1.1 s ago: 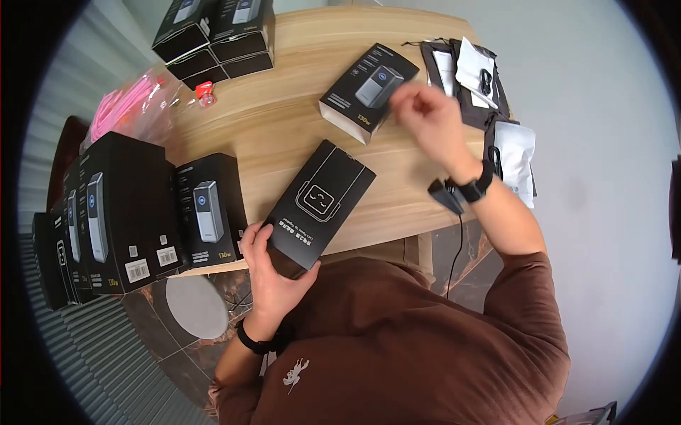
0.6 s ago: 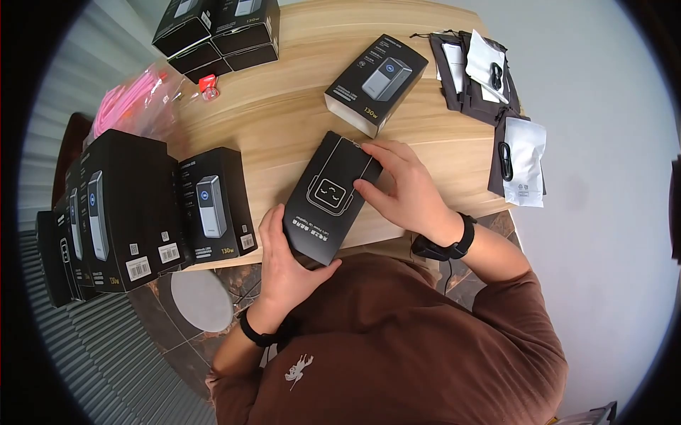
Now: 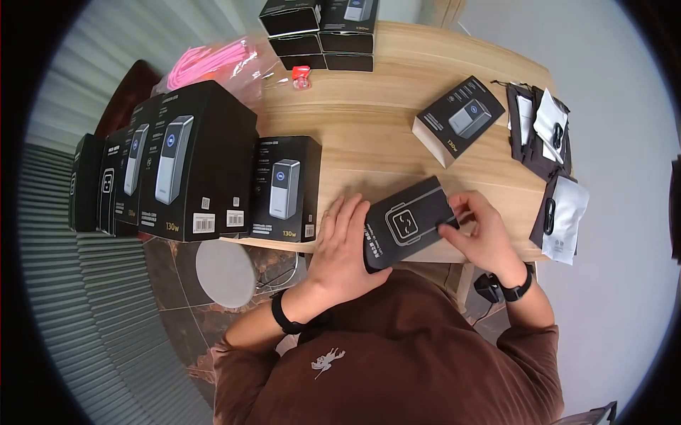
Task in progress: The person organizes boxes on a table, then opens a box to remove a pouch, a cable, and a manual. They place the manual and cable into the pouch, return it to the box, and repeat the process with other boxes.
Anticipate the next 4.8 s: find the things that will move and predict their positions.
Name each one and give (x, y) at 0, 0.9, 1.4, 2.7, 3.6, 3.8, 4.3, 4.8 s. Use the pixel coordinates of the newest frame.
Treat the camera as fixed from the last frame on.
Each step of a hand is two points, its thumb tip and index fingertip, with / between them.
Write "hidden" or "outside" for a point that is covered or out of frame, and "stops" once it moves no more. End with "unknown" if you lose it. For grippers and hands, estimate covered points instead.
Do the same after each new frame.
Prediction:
black flip-lid box with robot face logo: (409, 223) (431, 218) (403, 226) (398, 231) stops
dark gray drawstring pouch: hidden hidden hidden (395, 222) (413, 207) (420, 195) (411, 208) (376, 177)
left hand: (381, 265)/(363, 201) (382, 234)/(381, 169) (341, 162)/(323, 138) (369, 241)/(370, 221) (389, 248)/(392, 183) (406, 230)/(395, 173) (390, 195)/(398, 174) (325, 174)/(339, 149)
right hand: (445, 232)/(451, 205) (480, 273)/(490, 187) (439, 261)/(439, 228) (416, 250)/(412, 235) (431, 181)/(417, 182) (449, 180)/(428, 173) (470, 193)/(459, 175) (461, 218)/(465, 191)

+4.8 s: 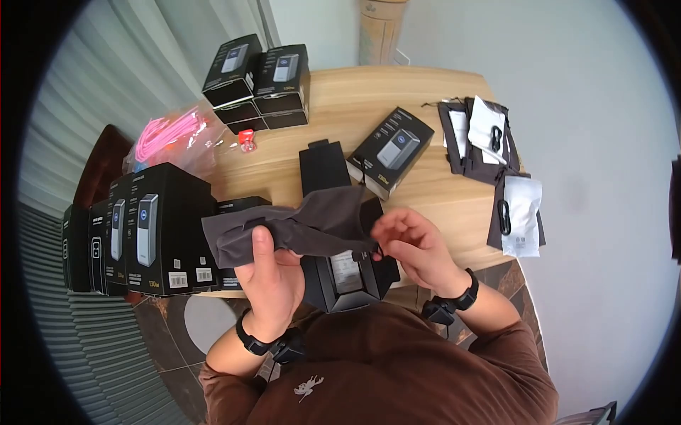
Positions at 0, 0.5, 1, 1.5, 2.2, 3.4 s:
dark gray drawstring pouch: (298, 226) (317, 249) (327, 242) (331, 229) (361, 231) (399, 243)
left hand: (254, 231)/(263, 210) (290, 248)/(292, 227) (299, 251)/(296, 234) (251, 217)/(284, 200) (306, 230)/(311, 196) (377, 222)/(371, 210)
right hand: (388, 245)/(386, 220) (374, 236)/(371, 218) (403, 221)/(406, 218) (410, 229)/(389, 210) (429, 232)/(409, 226) (401, 261)/(389, 236)

